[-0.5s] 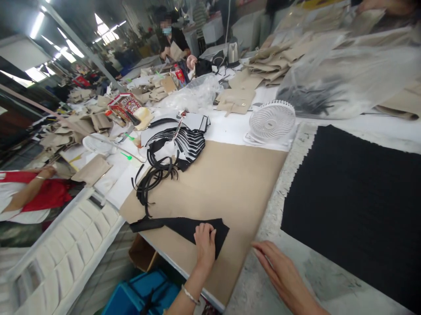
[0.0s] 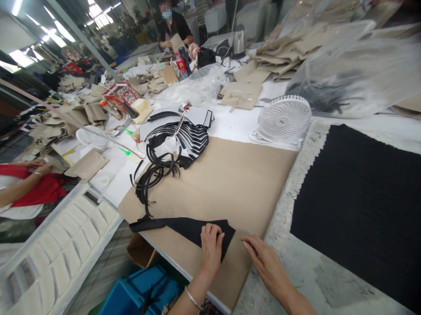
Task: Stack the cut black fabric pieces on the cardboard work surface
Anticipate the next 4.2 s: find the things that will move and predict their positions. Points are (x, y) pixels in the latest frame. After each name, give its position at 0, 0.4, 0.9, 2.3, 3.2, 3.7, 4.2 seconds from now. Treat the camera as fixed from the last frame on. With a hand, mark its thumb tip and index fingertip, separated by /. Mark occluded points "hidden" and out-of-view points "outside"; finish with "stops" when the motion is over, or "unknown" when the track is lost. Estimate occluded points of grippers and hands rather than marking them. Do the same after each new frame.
curved black fabric piece: (186, 227) (185, 227) (184, 227) (88, 157) (253, 298) (280, 314) outside
left hand: (223, 233)/(222, 235) (222, 235)/(220, 231) (213, 225)/(213, 232) (74, 148)/(77, 156) (184, 268)/(186, 253) (230, 295)/(236, 271) (246, 308)/(249, 294)
right hand: (245, 242)/(238, 242) (239, 240)/(232, 239) (232, 248)/(222, 242) (228, 235)/(225, 215) outside/(320, 307) unknown

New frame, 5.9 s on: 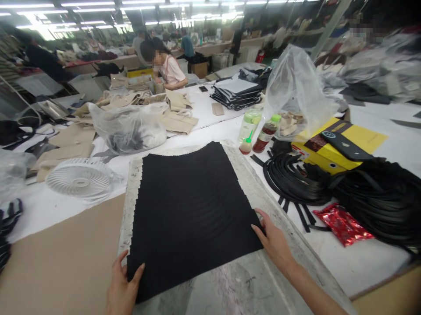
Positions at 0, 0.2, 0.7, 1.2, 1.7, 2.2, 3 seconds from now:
curved black fabric piece: (201, 255) (200, 255) (210, 253) (211, 254) (201, 255) (202, 256) (205, 253)
left hand: (141, 260)/(127, 252) (142, 259)/(128, 250) (138, 264)/(129, 250) (138, 263)/(128, 250) (157, 265)/(151, 245) (164, 273)/(162, 252) (183, 284)/(189, 259)
right hand: (256, 224)/(255, 211) (254, 224)/(250, 219) unknown

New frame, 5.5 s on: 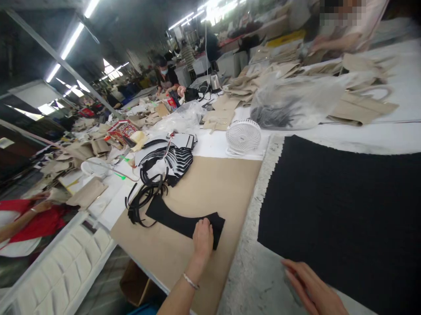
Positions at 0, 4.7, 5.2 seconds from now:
curved black fabric piece: (184, 225) outside outside
left hand: (209, 226)/(211, 227) (232, 297)/(232, 290) (255, 290)/(246, 288)

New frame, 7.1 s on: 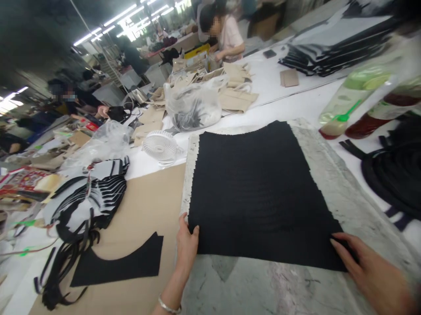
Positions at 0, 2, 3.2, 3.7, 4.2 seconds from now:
curved black fabric piece: (263, 245) (262, 235) (262, 235) hidden hidden
curved black fabric piece: (120, 269) (120, 269) (136, 260) (45, 287) outside
left hand: (195, 226)/(186, 213) (138, 256)/(146, 256) (112, 256)/(116, 256) unknown
right hand: (330, 243)/(330, 237) (187, 270)/(186, 261) (146, 252)/(140, 247) (150, 267)/(135, 254) (142, 273)/(134, 256)

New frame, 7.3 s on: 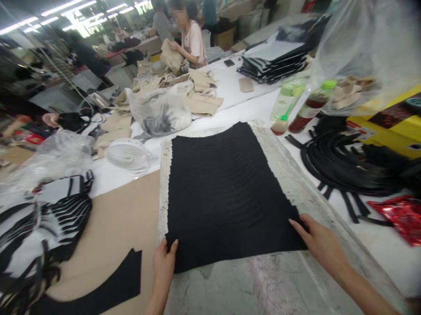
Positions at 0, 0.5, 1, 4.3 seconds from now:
curved black fabric piece: (237, 242) (239, 242) (238, 243) (205, 254)
left hand: (175, 241)/(174, 240) (172, 240)/(172, 237) (170, 239)/(169, 238) (108, 286)/(118, 281)

